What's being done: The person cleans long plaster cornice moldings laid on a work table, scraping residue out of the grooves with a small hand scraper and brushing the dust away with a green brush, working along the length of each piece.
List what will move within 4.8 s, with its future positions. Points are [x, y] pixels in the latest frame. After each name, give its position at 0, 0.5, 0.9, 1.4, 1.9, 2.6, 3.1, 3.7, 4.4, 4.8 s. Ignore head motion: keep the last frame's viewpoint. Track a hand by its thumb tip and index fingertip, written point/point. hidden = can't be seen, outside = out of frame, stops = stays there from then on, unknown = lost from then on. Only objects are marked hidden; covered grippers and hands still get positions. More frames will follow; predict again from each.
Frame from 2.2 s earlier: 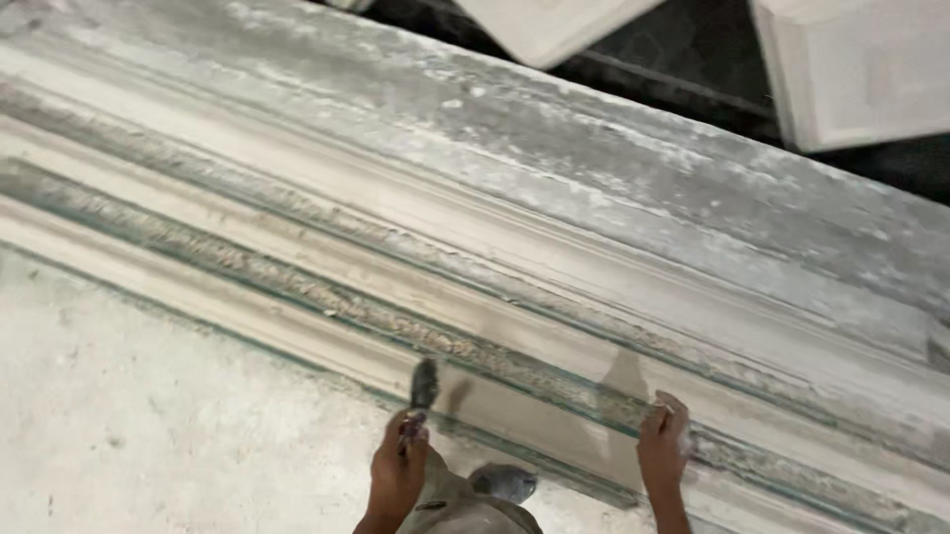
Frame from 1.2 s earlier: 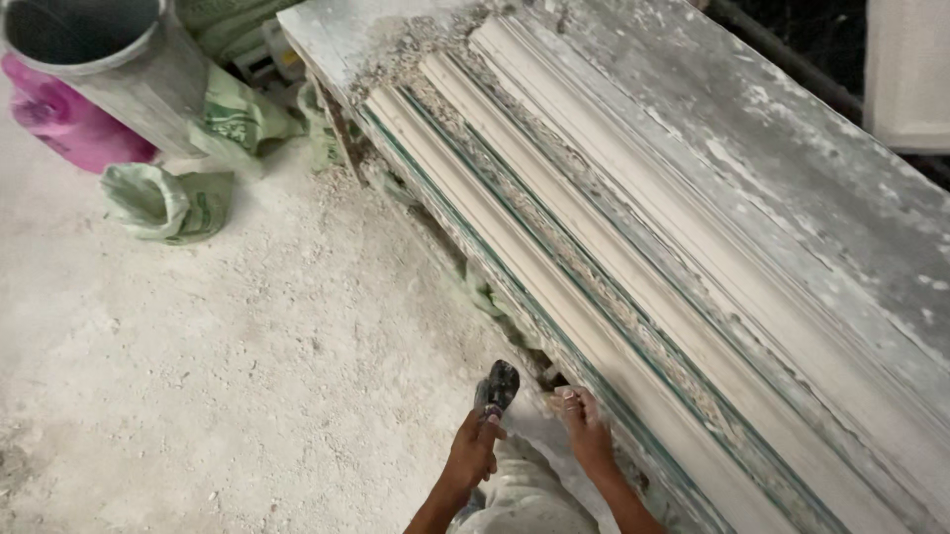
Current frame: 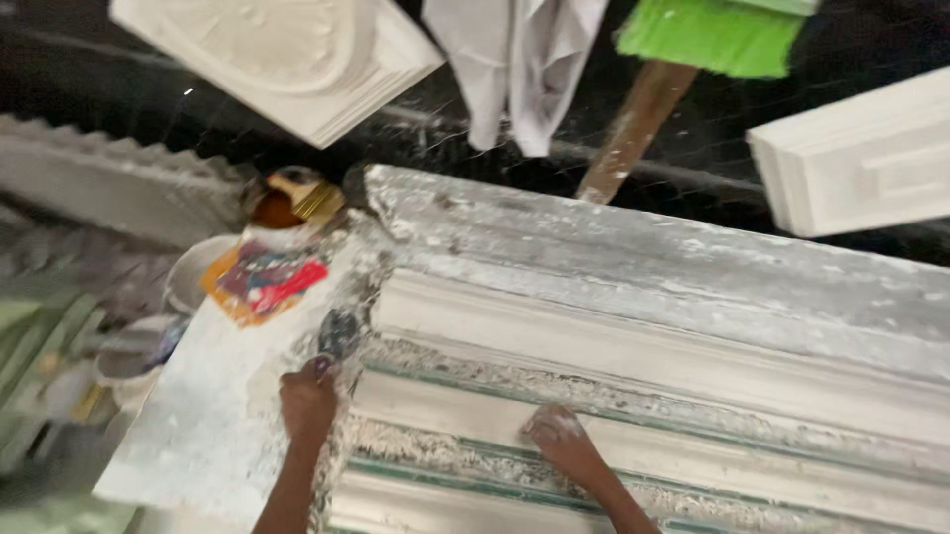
small hand scraper with purple and yellow handle: [330, 350] [293, 319] stops
green hand brush: [715, 24] [715, 24] outside [484, 492] [349, 398] [504, 497] [371, 348] [444, 385] [467, 366] [625, 431]
left hand: [333, 367]/[320, 359] [426, 225]/[414, 204] [545, 174]/[546, 154] [480, 477]/[483, 456] [367, 414]/[355, 411] [493, 495]/[464, 455] [358, 362]/[359, 339] [432, 376]/[426, 370] [457, 376]/[432, 342] [611, 423]/[588, 389]
right hand: [533, 425]/[530, 419] [730, 146]/[761, 125] outside [507, 444]/[501, 435] [509, 446]/[510, 432] [528, 465]/[526, 442] [557, 453]/[559, 431] [599, 458]/[604, 435] [669, 421]/[673, 399] [670, 424]/[671, 398]

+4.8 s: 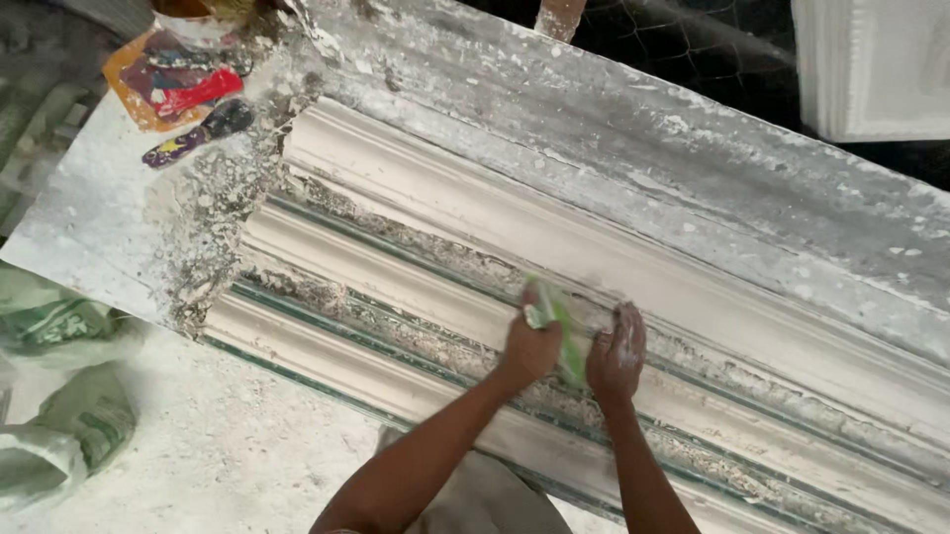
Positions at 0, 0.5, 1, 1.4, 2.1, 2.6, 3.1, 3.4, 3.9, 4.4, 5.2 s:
green hand brush: [554, 326] [494, 293] [252, 266] [393, 314] [235, 237] [228, 279] [178, 315] [435, 438] [536, 388] [292, 407] [547, 392]
left hand: [545, 316]/[532, 277] [504, 284]/[484, 249] [288, 261]/[234, 231] [381, 332]/[364, 282] [237, 270]/[227, 221] [193, 313]/[211, 292] [212, 332]/[177, 278] [416, 425]/[431, 370] [540, 393]/[523, 352] [332, 404]/[300, 372] [549, 384]/[529, 342]
right hand: [608, 329]/[618, 305] [600, 325]/[603, 307] [643, 395]/[645, 386] [579, 357]/[582, 338] [532, 393]/[531, 394] [459, 413]/[465, 396] [515, 470]/[513, 468] [538, 472]/[530, 470] [616, 498]/[587, 479] [676, 530]/[646, 516] [699, 521]/[678, 511]

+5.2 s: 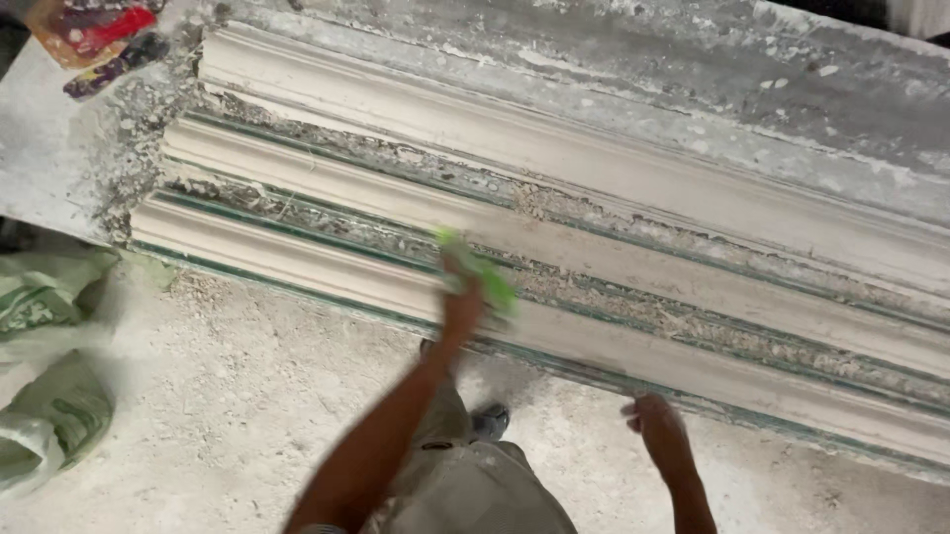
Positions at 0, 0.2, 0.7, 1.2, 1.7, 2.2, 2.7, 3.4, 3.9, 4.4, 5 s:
green hand brush: [473, 273] [615, 336] [329, 233] [357, 185] [611, 274] [506, 219] [480, 185] [457, 229] [595, 251] [756, 380] [633, 311]
left hand: [473, 264]/[451, 229] [586, 317]/[582, 276] [340, 239]/[309, 210] [347, 201]/[319, 163] [592, 265]/[596, 225] [504, 212]/[483, 205] [493, 193]/[477, 157] [482, 219]/[460, 197] [583, 266]/[558, 224] [742, 360]/[716, 314] [645, 310]/[595, 281]
right hand: [642, 390]/[626, 391] [651, 333]/[653, 322] [615, 316]/[618, 298] [613, 317]/[623, 298] [679, 345]/[694, 324] [761, 334]/[778, 310] [768, 306]/[778, 277] [811, 335]/[807, 328] [798, 324]/[816, 305] [779, 368]/[790, 344] [821, 394]/[860, 383]

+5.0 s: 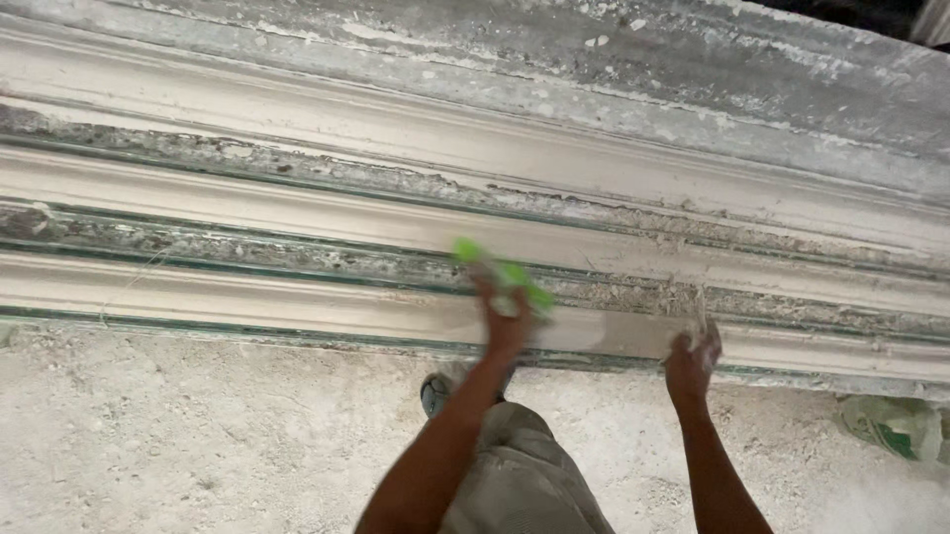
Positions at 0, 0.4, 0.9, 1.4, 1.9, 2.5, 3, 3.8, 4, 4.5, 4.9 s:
green hand brush: [502, 279] [368, 253] [656, 378] [468, 360] [518, 364] [658, 328] [710, 350] [627, 281] [478, 235] [580, 200] [743, 280]
left hand: [510, 276]/[463, 255] [342, 265]/[319, 229] [637, 361]/[613, 319] [481, 364]/[437, 340] [523, 394]/[483, 354] [637, 338]/[626, 296] [689, 324]/[659, 293] [603, 290]/[585, 252] [494, 220]/[478, 208] [566, 204]/[556, 167] [740, 271]/[724, 237]
right hand: [677, 327]/[708, 310] [702, 346]/[699, 342] [689, 361]/[644, 366] [712, 394]/[681, 397] [709, 389]/[689, 387] [793, 396]/[774, 394] [722, 317]/[730, 294] [739, 302]/[748, 285] [751, 318]/[769, 298] [760, 314]/[776, 293] [768, 318]/[786, 297]

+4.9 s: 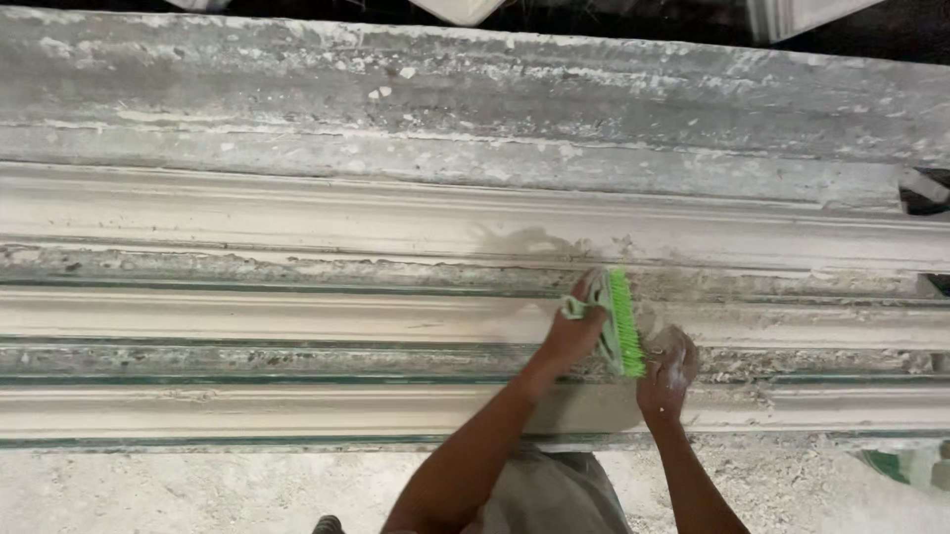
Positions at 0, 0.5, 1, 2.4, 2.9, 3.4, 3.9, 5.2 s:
green hand brush: [612, 319] [609, 299] [455, 313] [635, 329] [409, 374] [588, 365] [724, 422] [820, 473]
left hand: [603, 310]/[593, 270] [616, 288]/[583, 260] [446, 297]/[418, 274] [621, 335]/[608, 303] [432, 373]/[383, 355] [559, 375]/[536, 336] [700, 410]/[677, 360] [789, 467]/[767, 428]
right hand: [657, 354]/[676, 329] [750, 326]/[747, 315] [747, 313]/[756, 289] [735, 337]/[735, 315] [779, 392]/[790, 372] [791, 437]/[817, 421] [758, 436]/[750, 418] [825, 443]/[790, 426]

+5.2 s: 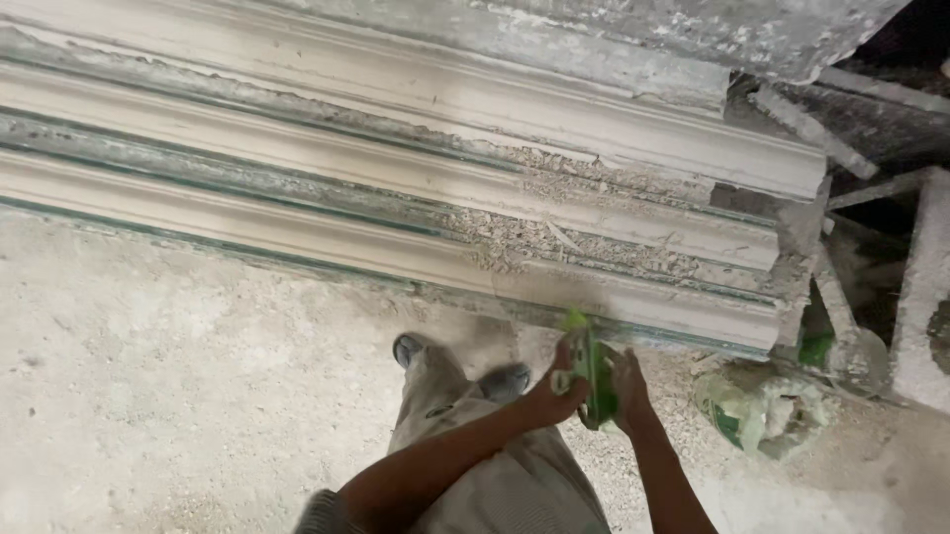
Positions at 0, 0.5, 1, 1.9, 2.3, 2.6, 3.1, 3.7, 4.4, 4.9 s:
green hand brush: [585, 371] [418, 264] [374, 203] [352, 214] [409, 221] [472, 197] [379, 155] [553, 187] [631, 193] [780, 202]
left hand: [556, 360]/[552, 325] [433, 266]/[398, 234] [357, 210]/[335, 173] [347, 214]/[316, 181] [380, 227]/[374, 194] [491, 208]/[472, 165] [376, 158]/[383, 140] [535, 209]/[550, 183] [623, 220]/[651, 195] [772, 206]/[795, 181]
right hand: [614, 354]/[602, 343] [655, 355]/[638, 354] [673, 380]/[662, 383] [592, 302]/[600, 294] [607, 288]/[608, 290] [601, 300]/[622, 283] [653, 272]/[684, 265] [644, 294]/[665, 285] [635, 291]/[656, 286] [639, 290]/[656, 284]

